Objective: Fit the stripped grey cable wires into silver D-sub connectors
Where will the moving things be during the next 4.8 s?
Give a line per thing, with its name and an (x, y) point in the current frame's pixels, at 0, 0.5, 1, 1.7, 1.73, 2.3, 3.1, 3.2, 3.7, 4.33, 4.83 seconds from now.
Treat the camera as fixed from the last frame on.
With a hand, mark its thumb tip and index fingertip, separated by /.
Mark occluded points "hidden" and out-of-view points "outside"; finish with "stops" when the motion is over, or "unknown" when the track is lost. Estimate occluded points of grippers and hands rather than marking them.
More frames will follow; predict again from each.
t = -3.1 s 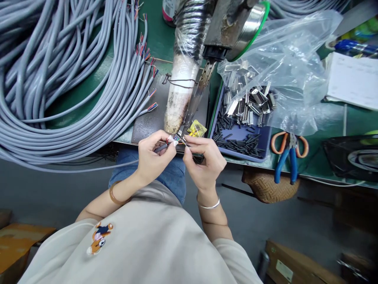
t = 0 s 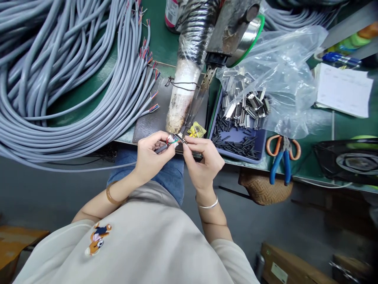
grey cable with stripped wires: (109, 168) (110, 165) (103, 174) (100, 177) (100, 177) (107, 173) (108, 171) (108, 171) (107, 169) stops
silver D-sub connector: (180, 139) (181, 140) (187, 155) (183, 154) (184, 153) (180, 144) (183, 144) (182, 144) (182, 139) stops
thin solder wire: (194, 131) (196, 131) (193, 137) (205, 140) (205, 140) (194, 136) (199, 137) (198, 134) (194, 132) stops
left hand: (176, 145)/(172, 147) (176, 144)/(172, 146) (184, 157)/(174, 152) (180, 163)/(174, 158) (180, 162)/(173, 156) (179, 150)/(171, 150) (183, 153)/(173, 152) (182, 151)/(172, 150) (178, 144)/(171, 147) stops
right hand: (184, 145)/(184, 149) (182, 146)/(183, 150) (185, 158)/(189, 162) (210, 158)/(212, 153) (216, 160)/(220, 154) (185, 154)/(184, 155) (201, 149)/(204, 155) (198, 150)/(200, 154) (185, 148)/(186, 152) (185, 145)/(186, 148) (185, 145)/(186, 148)

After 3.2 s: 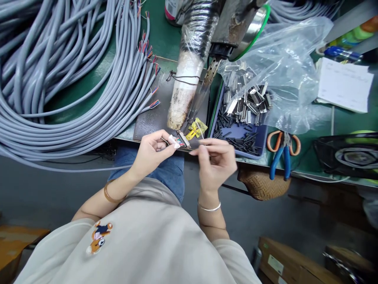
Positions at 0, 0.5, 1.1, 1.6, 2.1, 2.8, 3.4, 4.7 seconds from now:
grey cable with stripped wires: (109, 169) (108, 166) (109, 163) (109, 164) (109, 164) (109, 166) (96, 177) (99, 180)
silver D-sub connector: (184, 140) (183, 135) (185, 134) (185, 134) (184, 136) (182, 137) (188, 166) (189, 156)
thin solder wire: (200, 130) (195, 128) (196, 127) (196, 127) (196, 128) (197, 129) (230, 125) (202, 132)
left hand: (184, 147)/(173, 146) (180, 140)/(172, 143) (178, 139)/(175, 143) (180, 138)/(174, 142) (178, 139)/(174, 143) (178, 141)/(175, 144) (172, 175)/(169, 169) (188, 164)/(180, 158)
right hand: (200, 146)/(202, 150) (187, 144)/(187, 149) (186, 141)/(188, 145) (187, 141)/(188, 144) (186, 143)/(187, 148) (183, 145)/(184, 151) (243, 160)/(239, 157) (193, 149)/(192, 155)

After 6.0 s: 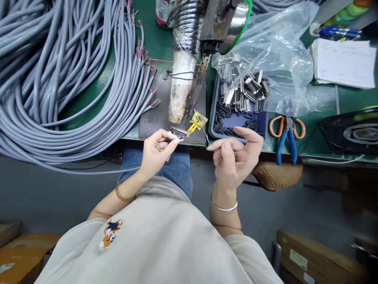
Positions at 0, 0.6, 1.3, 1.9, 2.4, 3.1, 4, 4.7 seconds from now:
grey cable with stripped wires: (109, 172) (112, 167) (116, 163) (116, 163) (116, 165) (115, 164) (113, 168) (117, 161)
silver D-sub connector: (178, 132) (183, 128) (186, 125) (185, 124) (185, 128) (186, 127) (182, 130) (185, 125)
thin solder wire: (204, 130) (197, 119) (198, 116) (198, 115) (197, 117) (198, 117) (205, 121) (197, 115)
left hand: (183, 139)/(173, 142) (184, 132)/(175, 136) (181, 131)/(176, 135) (181, 131)/(176, 135) (181, 134)/(176, 138) (181, 134)/(177, 138) (181, 135)/(175, 137) (177, 131)/(178, 132)
right hand: (226, 141)/(229, 131) (192, 135)/(195, 140) (192, 133)/(193, 138) (189, 130)/(186, 132) (190, 135)/(191, 141) (188, 135)/(189, 138) (222, 140)/(230, 129) (190, 133)/(190, 136)

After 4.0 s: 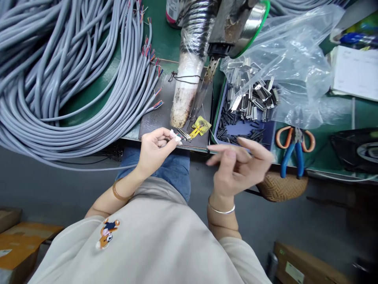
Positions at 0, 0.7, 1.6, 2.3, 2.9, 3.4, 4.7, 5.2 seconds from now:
grey cable with stripped wires: (109, 170) (114, 162) (111, 173) (140, 104) (148, 105) stops
silver D-sub connector: (184, 135) (187, 130) (192, 159) (166, 65) stops
thin solder wire: (209, 128) (201, 121) (212, 129) (221, 126) (225, 126) (210, 119) (208, 118) (202, 120)
grey cable with stripped wires: hidden hidden hidden hidden (95, 179) (108, 167) (109, 162) (109, 162)
left hand: (182, 140)/(176, 141) (179, 135)/(179, 136) (186, 165)/(187, 167) (152, 99)/(148, 101) (168, 178)/(162, 178) (189, 156)/(182, 154) (178, 146)/(174, 144) (182, 148)/(176, 146)
right hand: (225, 149)/(234, 139) (192, 138)/(191, 142) (239, 142)/(242, 143) (237, 179)/(226, 163) (248, 174)/(233, 165) (198, 150)/(195, 148) (190, 148)/(187, 146) (194, 147)/(194, 136)

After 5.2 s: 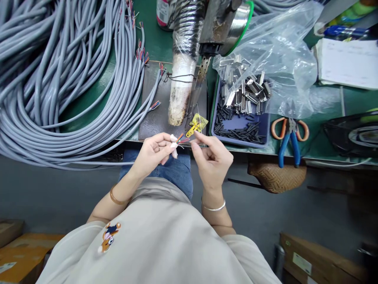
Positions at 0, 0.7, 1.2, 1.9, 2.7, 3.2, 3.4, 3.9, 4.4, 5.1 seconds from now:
left hand: (182, 145)/(176, 144) (187, 150)/(182, 153) (184, 150)/(180, 151) (187, 157)/(183, 155) (188, 161)/(186, 161) (188, 164)/(185, 161) (185, 161)/(184, 164) (186, 159)/(177, 158) (187, 161)/(180, 156) (190, 154)/(179, 153)
right hand: (194, 144)/(193, 133) (184, 148)/(183, 145) (183, 149)/(184, 151) (188, 151)/(186, 153) (190, 156)/(189, 158) (187, 156)/(187, 158) (187, 156)/(185, 159) (184, 151)/(185, 156) stops

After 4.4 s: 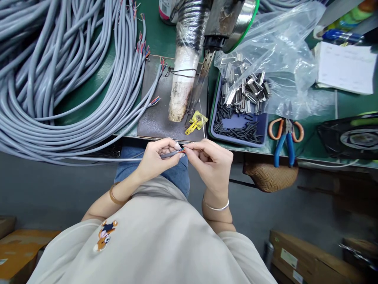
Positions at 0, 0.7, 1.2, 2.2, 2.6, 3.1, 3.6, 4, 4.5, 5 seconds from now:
thin solder wire: (203, 118) (200, 119) (198, 126) (209, 123) (207, 123) (206, 119) (203, 126) (210, 126) (215, 86) (217, 91)
grey cable with stripped wires: (115, 160) (115, 161) (115, 162) (96, 165) (95, 165) (109, 164) (89, 163) (100, 164) (103, 169) (108, 165)
silver D-sub connector: hidden hidden hidden hidden hidden hidden hidden hidden (259, 108) (247, 111)
left hand: (186, 157)/(179, 153) (189, 150)/(178, 149) (182, 146)/(176, 147) (148, 139)/(140, 143) (155, 141)/(146, 144) (177, 147)/(172, 147) (137, 162)/(137, 155) (172, 153)/(165, 154) (174, 231)/(176, 250) (169, 145)/(162, 145)
right hand: (186, 148)/(182, 149) (184, 148)/(182, 151) (176, 156)/(175, 161) (221, 153)/(211, 149) (206, 154)/(198, 148) (201, 150)/(202, 152) (199, 152)/(203, 152) (200, 163)/(200, 167) (256, 105)/(254, 107) (249, 114)/(251, 117)

